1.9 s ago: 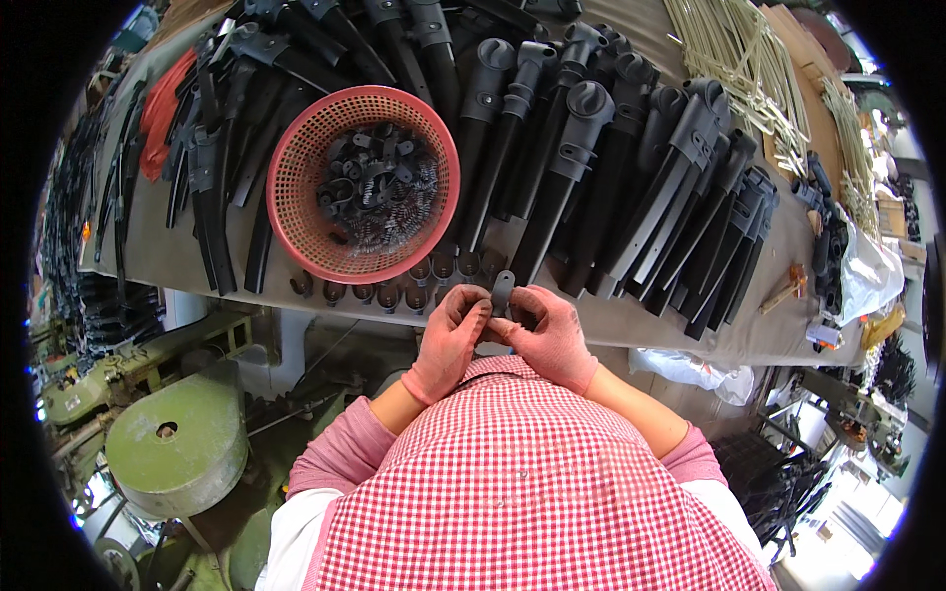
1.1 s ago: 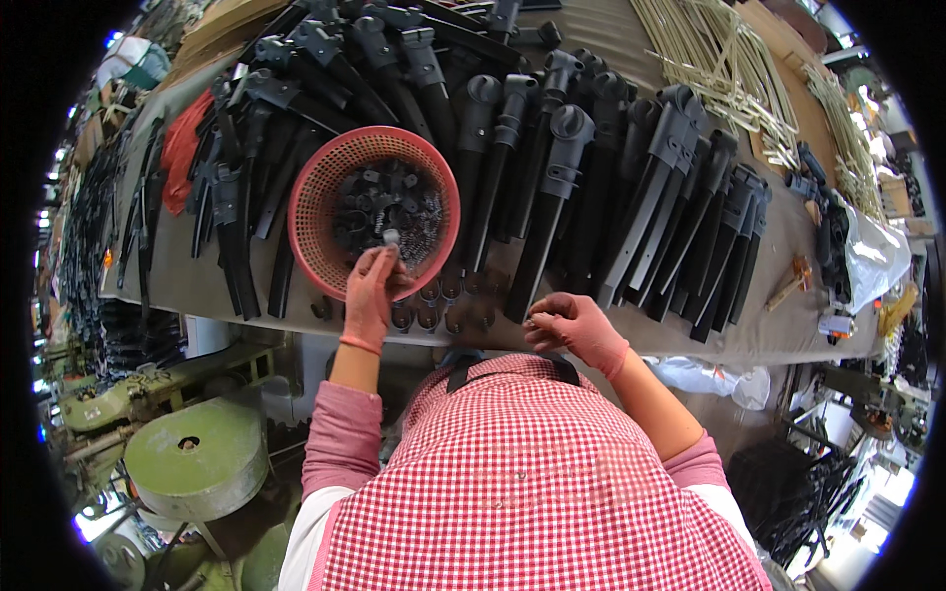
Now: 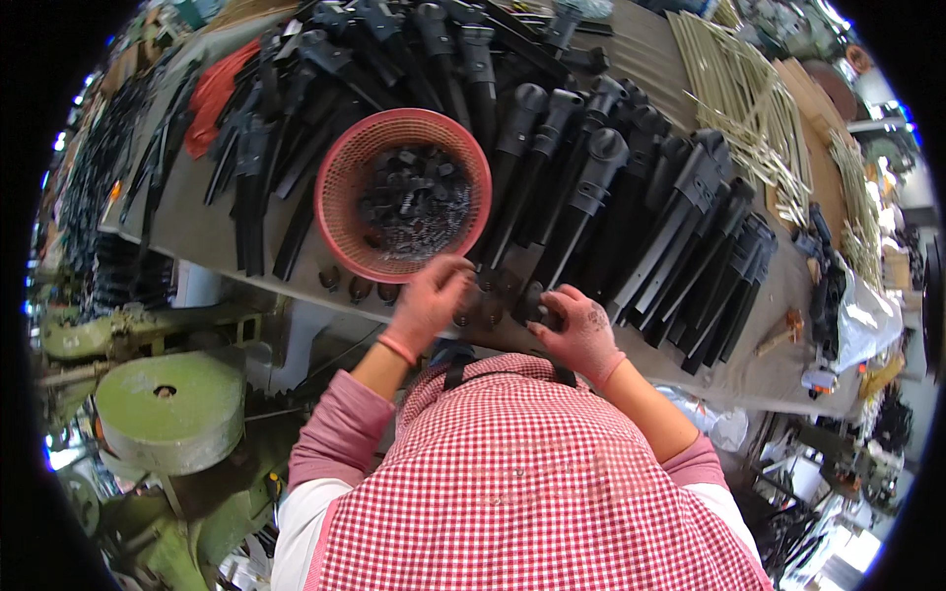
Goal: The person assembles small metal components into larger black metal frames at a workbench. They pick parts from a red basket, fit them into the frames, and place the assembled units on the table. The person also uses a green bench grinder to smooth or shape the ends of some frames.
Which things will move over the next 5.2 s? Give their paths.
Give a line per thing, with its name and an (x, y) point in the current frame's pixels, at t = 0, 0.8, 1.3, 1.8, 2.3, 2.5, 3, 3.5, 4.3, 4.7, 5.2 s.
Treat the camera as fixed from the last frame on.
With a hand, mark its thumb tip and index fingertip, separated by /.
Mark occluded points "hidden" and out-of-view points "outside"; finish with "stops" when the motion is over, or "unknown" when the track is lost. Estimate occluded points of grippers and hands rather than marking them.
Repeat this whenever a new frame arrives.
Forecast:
small dark U-shaped clip: hidden (381, 206) (382, 232) (372, 229) (385, 212) (390, 203) (382, 208) (434, 253) (406, 320) (375, 287) hidden
bunch of small metal springs: hidden hidden hidden hidden (433, 191) (431, 191) (445, 202) (465, 237) hidden hidden (472, 290)
left hand: (464, 277)/(469, 269) (397, 214)/(385, 215) (391, 250)/(381, 238) (390, 233)/(377, 229) (391, 225)/(393, 218) (405, 212)/(408, 204) (401, 215)/(409, 216) (420, 266)/(426, 262) (376, 301)/(367, 287) (340, 265)/(338, 257) (429, 218)/(429, 220)
right hand: (539, 333)/(543, 310) (494, 275)/(495, 263) (413, 259)/(436, 222) (404, 235)/(406, 228) (430, 194)/(427, 191) (428, 197)/(424, 193) (427, 205)/(419, 203) (443, 256)/(438, 254) (410, 333)/(415, 319) (378, 309)/(384, 296) (476, 279)/(459, 280)

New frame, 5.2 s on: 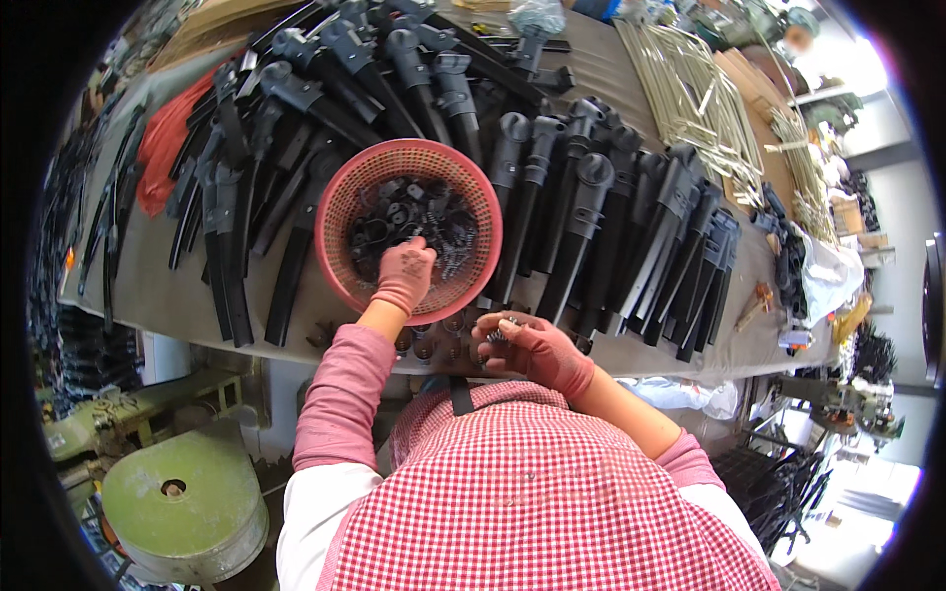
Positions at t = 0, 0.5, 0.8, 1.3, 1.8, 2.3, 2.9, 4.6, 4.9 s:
small dark U-shaped clip: hidden hidden (383, 244) (513, 327) (504, 333) (509, 326) (507, 360) hidden hidden
bunch of small metal springs: (501, 331) (532, 324) (553, 319) (548, 344) (541, 355) (552, 338) hidden (594, 349) hidden
left hand: (425, 260)/(425, 261) (415, 258)/(412, 255) (381, 238)/(379, 238) (535, 349)/(535, 323) (517, 345)/(520, 338) (519, 343)/(527, 333) (503, 372)/(507, 369) (564, 340)/(573, 341) (561, 335)/(570, 334)
right hand: (505, 320)/(484, 323) (543, 331)/(533, 332) (559, 322)/(536, 320) (571, 340)/(555, 354) (565, 352)/(546, 339) (553, 347)/(541, 334) (521, 392)/(512, 356) (582, 359)/(572, 341) (581, 340)/(573, 332)

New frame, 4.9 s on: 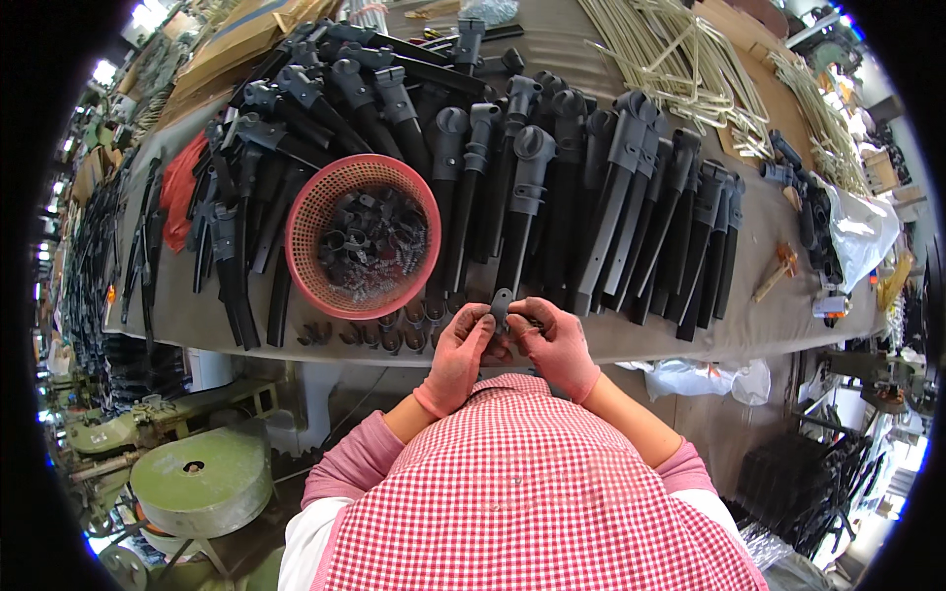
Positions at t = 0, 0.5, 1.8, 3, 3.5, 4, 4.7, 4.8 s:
small dark U-shaped clip: hidden hidden hidden (474, 266) (493, 277) (512, 301) (539, 315) (554, 321)
bunch of small metal springs: hidden hidden hidden (501, 272) (539, 289) (553, 310) hidden hidden
left hand: (487, 317)/(500, 315) (481, 324)/(491, 318) (382, 240)/(380, 232) (490, 280)/(492, 278) (501, 298)/(507, 296) (497, 311)/(505, 312) (526, 322)/(541, 311) (545, 332)/(550, 319)
right hand: (514, 321)/(508, 314) (503, 313)/(494, 316) (583, 331)/(576, 327) (516, 275)/(496, 270) (523, 288)/(515, 287) (523, 304)/(516, 302) (555, 330)/(549, 319) (566, 320)/(558, 323)

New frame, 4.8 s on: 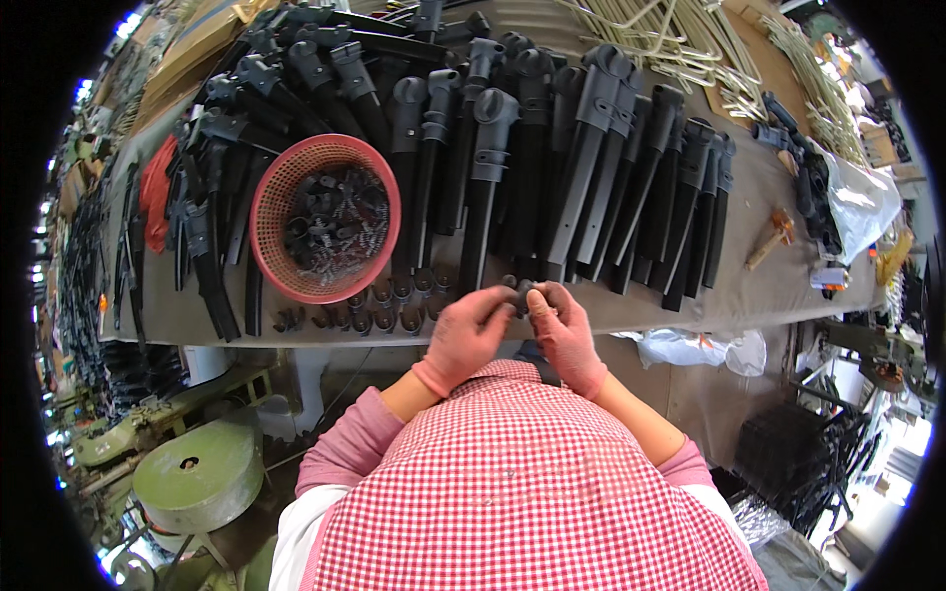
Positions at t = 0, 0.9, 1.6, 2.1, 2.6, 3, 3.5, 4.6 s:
small dark U-shaped clip: hidden hidden (391, 286) (401, 298) (417, 271) (440, 261) (467, 290) (497, 284)
bunch of small metal springs: hidden hidden (441, 292) (446, 305) (521, 287) (481, 277) hidden hidden
left hand: (509, 308)/(514, 293) (354, 237)/(344, 233) (433, 299)/(439, 274) (440, 305)/(449, 305) (451, 282)/(464, 275) (430, 276)/(454, 280) (452, 300)/(456, 304) (493, 322)/(501, 295)
right hand: (531, 295)/(524, 297) (585, 312)/(592, 309) (459, 278)/(448, 292) (452, 325)/(448, 321) (506, 294)/(497, 278) (489, 290)/(488, 281) (476, 299)/(473, 291) (512, 284)/(503, 292)

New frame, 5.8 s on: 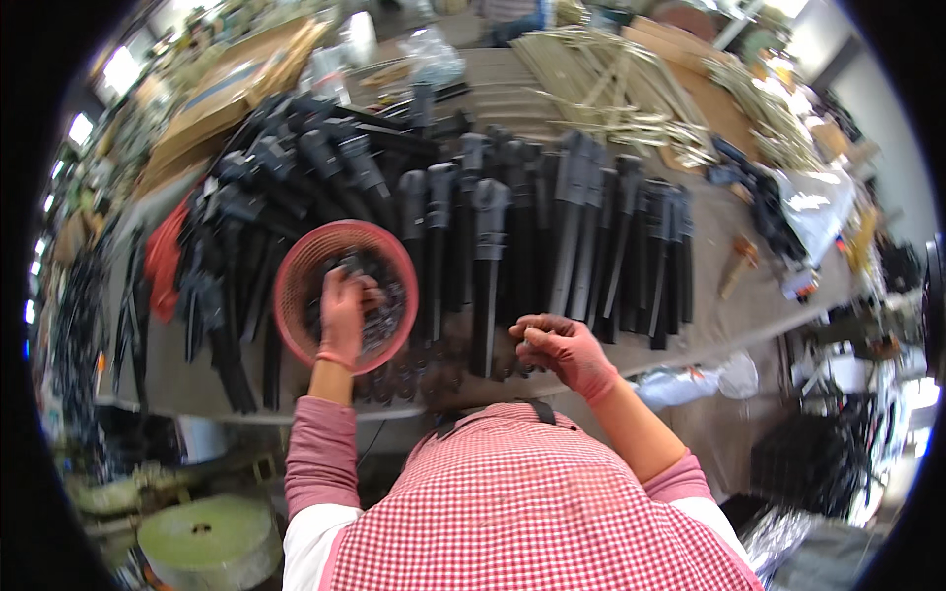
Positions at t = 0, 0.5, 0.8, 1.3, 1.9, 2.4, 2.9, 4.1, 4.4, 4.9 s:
small dark U-shaped clip: hidden (443, 322) (460, 331) (499, 383) (624, 352) hidden hidden hidden hidden hidden
small dark U-shaped clip: hidden hidden hidden hidden hidden (363, 351) (340, 314) (348, 325) (325, 305) (322, 303)
left hand: (355, 278)/(357, 273) (431, 336)/(442, 331) (448, 348)/(458, 336) (499, 394)/(496, 370) (380, 317)/(380, 307) (370, 354)/(364, 344) (343, 327)/(348, 322) (341, 310)/(348, 302) (341, 313)/(343, 302) (324, 308)/(340, 304)
right hand: (529, 328)/(518, 323) (456, 329)/(452, 324) (468, 347)/(465, 339) (512, 365)/(509, 373) (616, 348)/(618, 350) (398, 329)/(399, 325) (360, 297)/(363, 299) (357, 310)/(348, 302) (349, 296)/(355, 306) (353, 289)/(353, 280)

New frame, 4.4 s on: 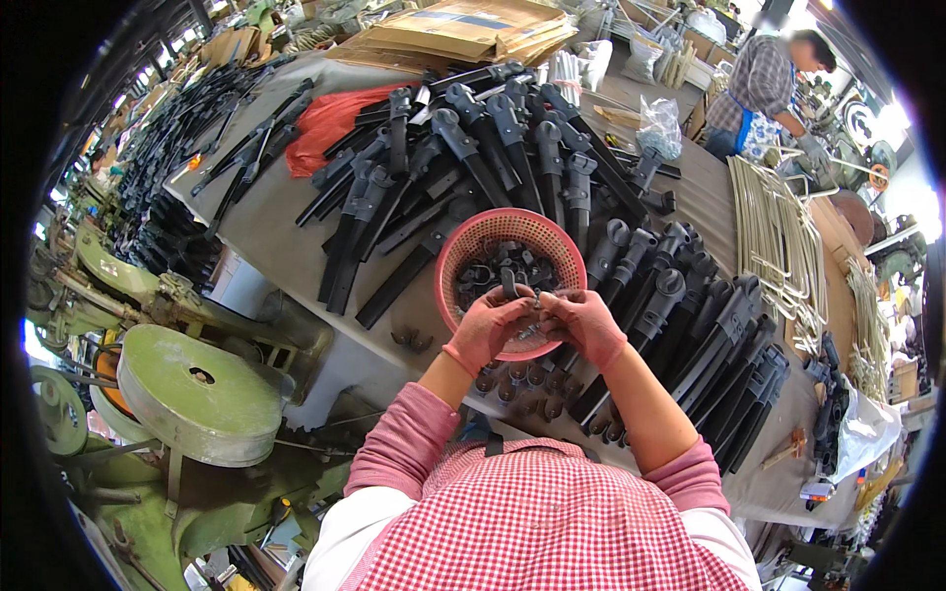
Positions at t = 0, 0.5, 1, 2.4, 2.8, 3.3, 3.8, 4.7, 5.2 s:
black tube with round grey hinge: (647, 325) (647, 325) (647, 325) (681, 322) (670, 327) (652, 310) (591, 301) (500, 242) (499, 225)
small dark U-shaped clip: (510, 284) (502, 278) (554, 306) hidden hidden hidden hidden hidden hidden
left hand: (522, 301)/(528, 292) (502, 284)/(516, 290) (547, 316)/(555, 318) (676, 415)/(661, 400) (559, 368)/(559, 361) (353, 316)/(324, 311) (325, 273)/(318, 288) (280, 182)/(263, 180) (288, 184)/(275, 176)
right hand: (546, 293)/(540, 303) (551, 290)/(551, 281) (562, 326)/(562, 315) (698, 358)/(676, 359) (668, 326)/(651, 331) (647, 318)/(619, 307) (583, 308)/(554, 297) (494, 239)/(480, 254) (491, 193)/(487, 205)

